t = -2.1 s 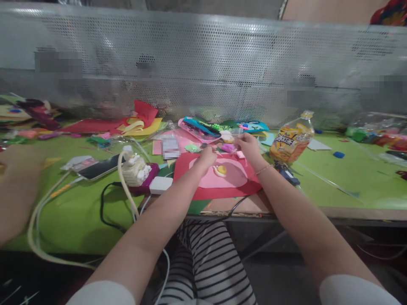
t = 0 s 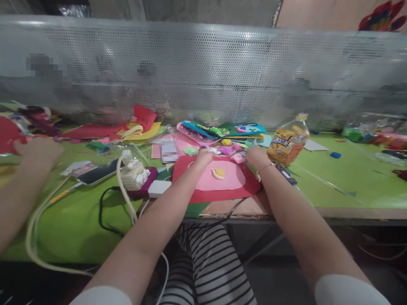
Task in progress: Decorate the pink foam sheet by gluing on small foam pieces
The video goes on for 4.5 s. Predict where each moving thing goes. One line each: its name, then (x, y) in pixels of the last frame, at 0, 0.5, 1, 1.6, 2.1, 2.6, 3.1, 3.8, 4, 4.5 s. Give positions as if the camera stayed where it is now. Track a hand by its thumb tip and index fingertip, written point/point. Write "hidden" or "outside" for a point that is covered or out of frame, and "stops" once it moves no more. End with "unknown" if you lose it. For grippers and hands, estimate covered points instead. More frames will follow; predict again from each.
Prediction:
small clear bag of black material: hidden (223, 138) (214, 147) (216, 149) (217, 149) stops
left hand: (217, 154)/(218, 152) (213, 145)/(212, 144) (214, 150)/(217, 146) (214, 151)/(217, 148) (215, 153)/(218, 153) (212, 153)/(215, 151) (212, 155)/(215, 151) (212, 152)/(214, 151) (213, 152)/(216, 150) (214, 151)/(217, 152)
right hand: (250, 154)/(249, 154) (235, 141)/(227, 138) (225, 147)/(223, 146) (222, 149)/(225, 152) (226, 146)/(225, 149) (224, 148)/(221, 150) (220, 151)/(225, 152) (221, 151)/(215, 151) (222, 153)/(218, 153) (221, 150)/(224, 158)

